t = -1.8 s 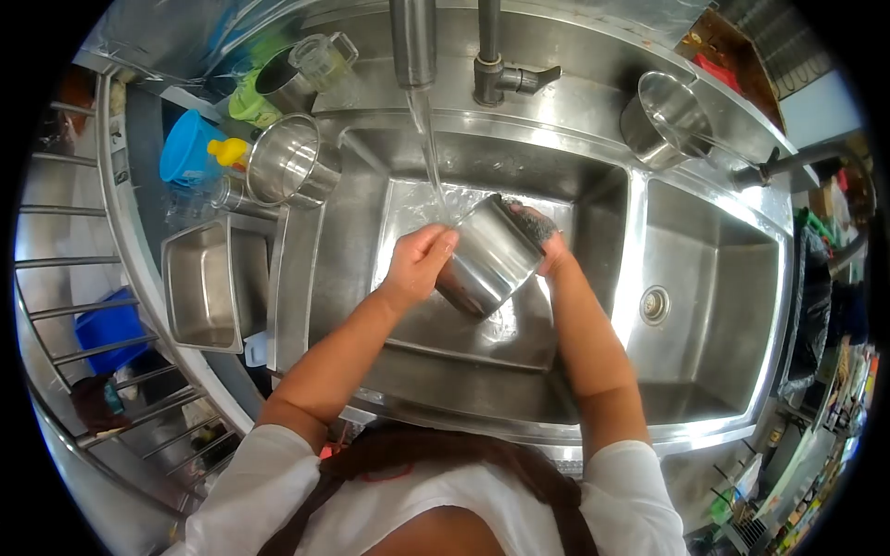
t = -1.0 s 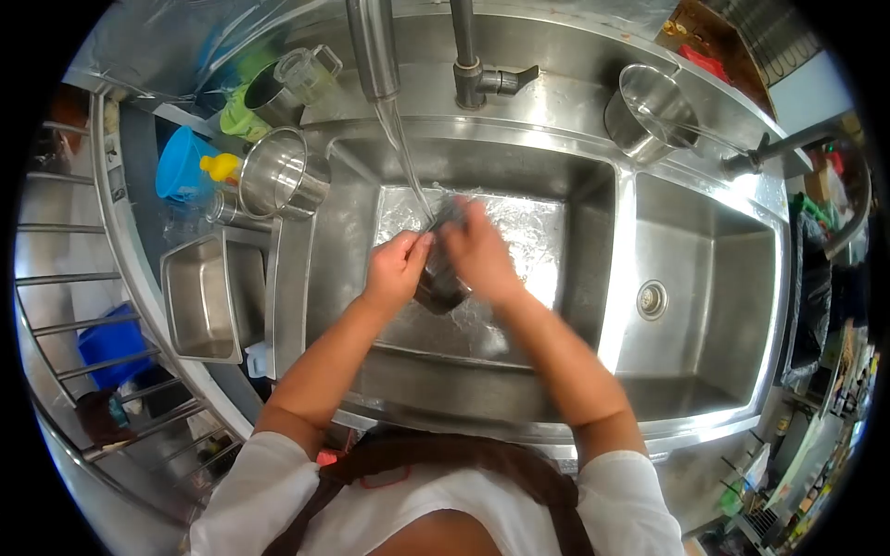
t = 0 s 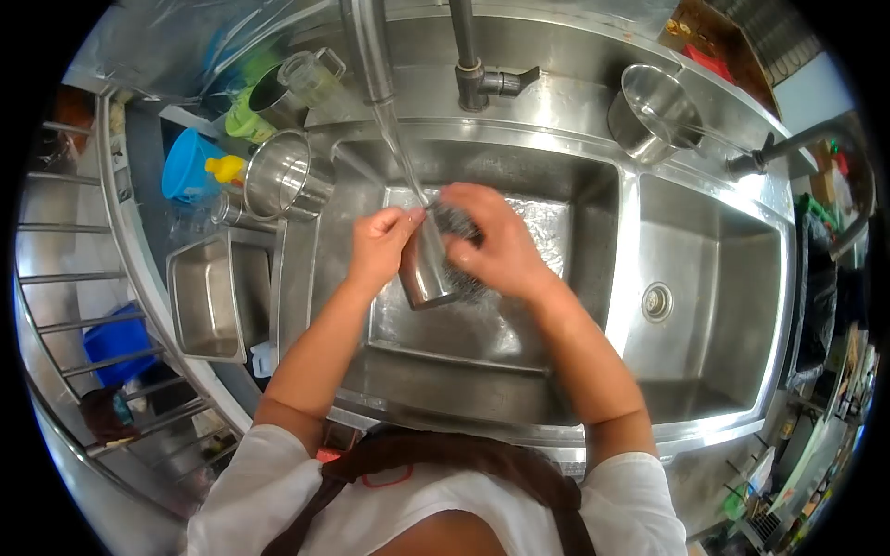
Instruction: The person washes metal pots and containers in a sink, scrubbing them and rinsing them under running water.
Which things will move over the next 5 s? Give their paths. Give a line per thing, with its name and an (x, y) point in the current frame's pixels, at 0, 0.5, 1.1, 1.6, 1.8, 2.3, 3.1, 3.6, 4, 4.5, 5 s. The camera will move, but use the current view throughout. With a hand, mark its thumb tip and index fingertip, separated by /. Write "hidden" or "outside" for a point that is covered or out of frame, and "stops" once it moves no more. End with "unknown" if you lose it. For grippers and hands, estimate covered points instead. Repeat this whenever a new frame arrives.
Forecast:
stainless steel pot: (430, 260) (441, 218) (441, 230) (394, 254) (371, 291) (373, 280) (352, 322) (307, 363) (292, 354) (348, 333) (385, 349)
rimmed steel pot: (288, 175) (288, 175) (288, 175) (288, 175) (288, 175) (288, 175) (288, 175) (304, 191) (454, 254) (456, 310) (406, 287)
dark steel wool scrubber: (456, 227) (509, 276) stops
left hand: (420, 219)/(417, 233) (385, 215)/(400, 216) (386, 234)/(403, 238) (387, 250)/(381, 265) (359, 259)/(353, 278) (319, 239)/(347, 243) (331, 310)/(343, 327) (289, 361)/(303, 377) (275, 355)/(290, 359) (341, 336)/(345, 326) (388, 322)/(392, 324)
right hand: (468, 216)/(472, 191) (517, 256)/(537, 241) (435, 276)/(438, 228) (502, 224)/(509, 206) (540, 168)/(538, 156) (535, 152)/(534, 144) (358, 244)/(337, 218) (304, 230)/(313, 219) (490, 272)/(467, 273) (476, 337)/(476, 338) (411, 391)/(408, 379)

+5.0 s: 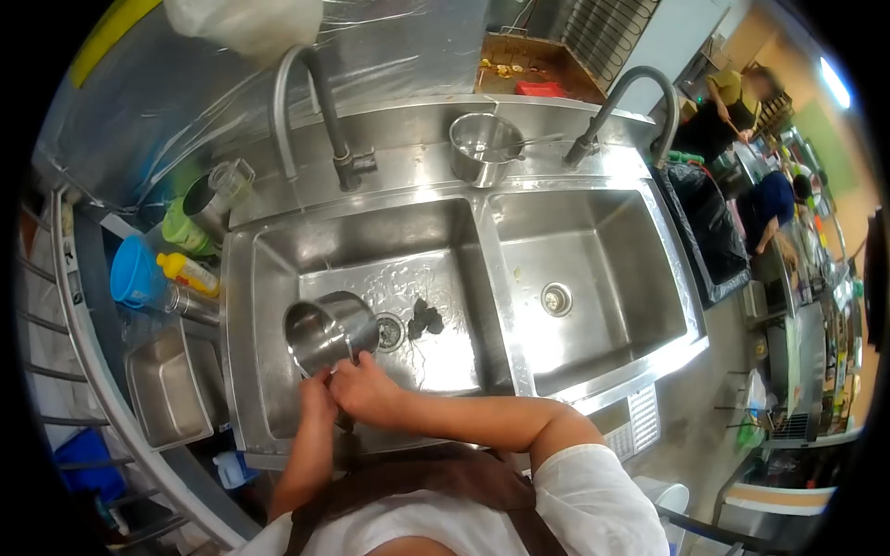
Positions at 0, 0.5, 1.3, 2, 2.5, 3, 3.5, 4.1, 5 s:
stainless steel pot: (326, 381) (358, 389) (360, 388) (296, 415) (279, 406) (272, 418) (277, 413) (275, 414) (269, 415)
rimmed steel pot: (331, 332) (317, 342) (304, 344) (227, 374) (214, 357) (217, 368) stops
steel pot with wire hook: (484, 149) (484, 149) (475, 148) (407, 291) (388, 265) (401, 254) (383, 196) (356, 276) (350, 294)
long metal utensils: (528, 142) (528, 142) (497, 152) (478, 276) (495, 288) (405, 187) (392, 193) (379, 201) (397, 305)
left hand: (324, 365)/(328, 366) (330, 372)/(327, 373) (323, 373)/(323, 372) (250, 414)/(250, 411) (234, 404)/(234, 390) (230, 408)/(228, 411) (233, 409)/(229, 397) (234, 405)/(234, 409) (229, 405)/(233, 409)
right hand: (352, 396)/(347, 387) (520, 175)/(550, 139) (486, 154)/(488, 155) (452, 265)/(437, 263) (446, 267)/(426, 261) (384, 220)/(399, 217) (375, 152)/(381, 159) (355, 234)/(356, 239) (362, 284)/(358, 259)

